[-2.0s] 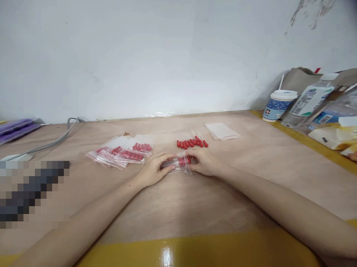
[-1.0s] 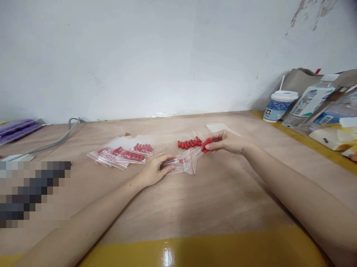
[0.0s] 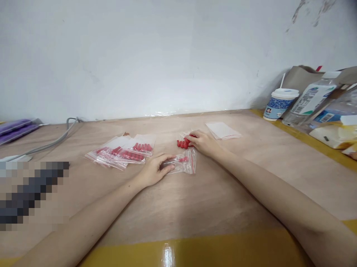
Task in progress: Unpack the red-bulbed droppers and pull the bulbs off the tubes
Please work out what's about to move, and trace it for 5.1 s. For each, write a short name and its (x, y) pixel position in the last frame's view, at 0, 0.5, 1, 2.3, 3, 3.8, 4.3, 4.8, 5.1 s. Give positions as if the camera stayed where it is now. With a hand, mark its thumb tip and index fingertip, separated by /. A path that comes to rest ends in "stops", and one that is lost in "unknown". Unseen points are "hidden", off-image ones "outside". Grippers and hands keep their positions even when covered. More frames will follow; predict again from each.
clear zip bag: (182, 163) (182, 163) (184, 166) (186, 165) (197, 136) (224, 132) stops
clear zip bag: (143, 145) (143, 145) (143, 145) (143, 145) (143, 145) (145, 144) (159, 151) (160, 151) (162, 151)
red-bulbed dropper: (180, 160) (180, 160) (184, 160) (201, 140) hidden hidden hidden hidden hidden
left hand: (174, 165)/(176, 157) (174, 165)/(176, 157) (176, 172)/(180, 159) (177, 175)/(184, 162) (171, 164)/(175, 156) (146, 154)/(147, 154) (169, 162)/(169, 158) (162, 161)/(162, 163) (165, 159)/(164, 160)
right hand: (189, 142)/(186, 140) (191, 143)/(189, 140) (189, 162)/(189, 162) (202, 142)/(202, 145) (211, 132)/(212, 131) (208, 137)/(209, 138) (184, 138)/(186, 144) (180, 150)/(183, 151) (184, 160)/(181, 161)

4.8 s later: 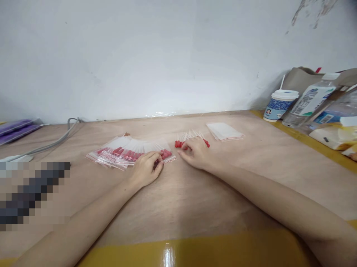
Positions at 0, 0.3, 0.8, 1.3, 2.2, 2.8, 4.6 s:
clear zip bag: (161, 151) (163, 152) (163, 151) (164, 152) (165, 152) (165, 152) (182, 163)
left hand: (162, 161)/(163, 163) (166, 160)/(165, 160) (167, 158)/(165, 160) (172, 164)/(167, 161) (173, 163)/(170, 164) (173, 160)/(172, 163) (174, 168)/(177, 160)
right hand: (181, 151)/(184, 152) (184, 161)/(182, 162) (178, 161)/(178, 156) (176, 164)/(171, 154) (178, 160)/(175, 162) (176, 160)/(175, 162) unknown

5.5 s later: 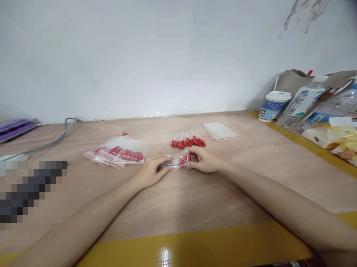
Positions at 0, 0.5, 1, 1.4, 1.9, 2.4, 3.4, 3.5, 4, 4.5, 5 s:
clear zip bag: (177, 161) (178, 161) (179, 162) (179, 163) (179, 162) (180, 162) (180, 161) (181, 161) (181, 162) (182, 164) (184, 165)
bunch of red-bulbed droppers: (184, 158) (192, 151) (197, 123) (178, 139) (180, 141) hidden hidden hidden hidden hidden hidden
bunch of red-bulbed droppers: hidden (181, 164) (181, 164) (181, 163) (181, 163) (182, 163) (192, 154) (195, 154) (206, 121) (187, 139) (187, 140)
left hand: (172, 167)/(174, 159) (171, 166)/(174, 159) (171, 166)/(174, 160) (171, 166)/(175, 161) (171, 166)/(175, 160) (172, 167)/(175, 159) (173, 172)/(177, 160) (172, 172)/(177, 159) (176, 181)/(184, 164) unknown
right hand: (186, 165)/(185, 159) (196, 152)/(193, 149) (195, 124)/(195, 121) (177, 140)/(175, 143) (189, 134)/(186, 134) (197, 150)/(195, 150) (192, 158)/(194, 153) (199, 151)/(199, 149) (210, 121)/(208, 117) (189, 140)/(186, 138) (199, 172)/(199, 174)

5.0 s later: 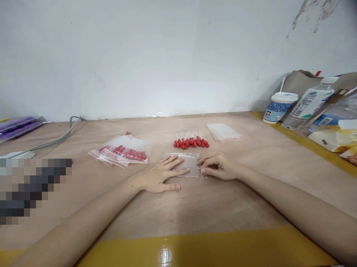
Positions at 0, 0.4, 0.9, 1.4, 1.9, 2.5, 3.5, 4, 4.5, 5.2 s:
clear zip bag: (187, 165) (191, 169) (199, 134) (224, 132) stops
clear zip bag: (138, 151) (138, 151) (137, 149) (143, 147) (180, 183) (188, 164) (190, 168) (188, 166) (190, 163) (190, 163)
left hand: (178, 190)/(189, 170) (176, 196)/(189, 178) (144, 163)/(153, 150) (139, 154)/(148, 152) (169, 179)/(179, 178) (181, 163)/(175, 152) (185, 166)/(184, 164) (174, 162)/(177, 159) (177, 161)/(183, 159) (187, 166)/(189, 163)
right hand: (203, 173)/(202, 175) (195, 162)/(198, 155) (214, 137)/(218, 136) (228, 127)/(229, 125) (187, 185)/(176, 164) (189, 175)/(184, 157) (185, 160)/(181, 164) (188, 158)/(185, 159) (195, 168)/(194, 156) (194, 165)/(192, 158)

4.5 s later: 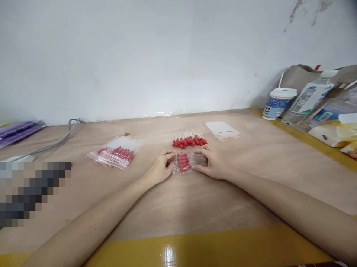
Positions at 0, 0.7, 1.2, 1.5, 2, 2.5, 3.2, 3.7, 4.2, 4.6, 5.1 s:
bunch of red-bulbed droppers: (186, 160) (185, 161) (184, 162) (158, 152) (157, 136) (166, 142) (162, 143) (162, 143) (162, 143) (168, 142) (166, 144)
red-bulbed dropper: hidden hidden hidden (184, 166) (185, 166) (186, 167) (186, 167) (184, 168) (146, 135) (165, 141) (163, 143)
left hand: (176, 161)/(182, 159) (185, 165)/(188, 163) (183, 164)/(189, 159) (156, 152)/(159, 151) (157, 137)/(159, 135) (171, 149)/(167, 137) (169, 160)/(169, 161) (183, 170)/(186, 168) (146, 138)/(146, 135) (173, 143)/(173, 140) (162, 141)/(163, 140)

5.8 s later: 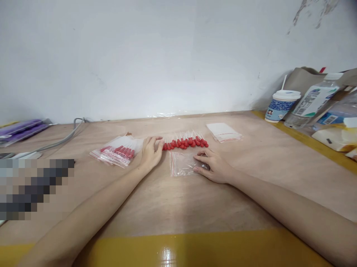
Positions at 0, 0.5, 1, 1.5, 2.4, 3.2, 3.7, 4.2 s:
clear zip bag: (186, 164) (186, 167) (191, 169) (188, 164) (219, 131) (224, 132) stops
clear zip bag of droppers: (126, 150) (126, 150) (126, 150) (126, 146) (127, 147) (145, 161) (183, 189) (186, 182)
left hand: (164, 142)/(164, 139) (178, 180)/(184, 162) (176, 175)/(184, 163) (139, 154)/(129, 147) (133, 152)/(125, 143) (149, 155)/(155, 140) (180, 162)/(184, 155) (174, 166)/(169, 170)
right hand: (195, 169)/(193, 159) (196, 173)/(190, 157) (192, 182)/(194, 170) (206, 171)/(201, 173) (217, 137)/(215, 135) (202, 160)/(198, 157) (193, 184)/(188, 166) (195, 187)/(202, 179)

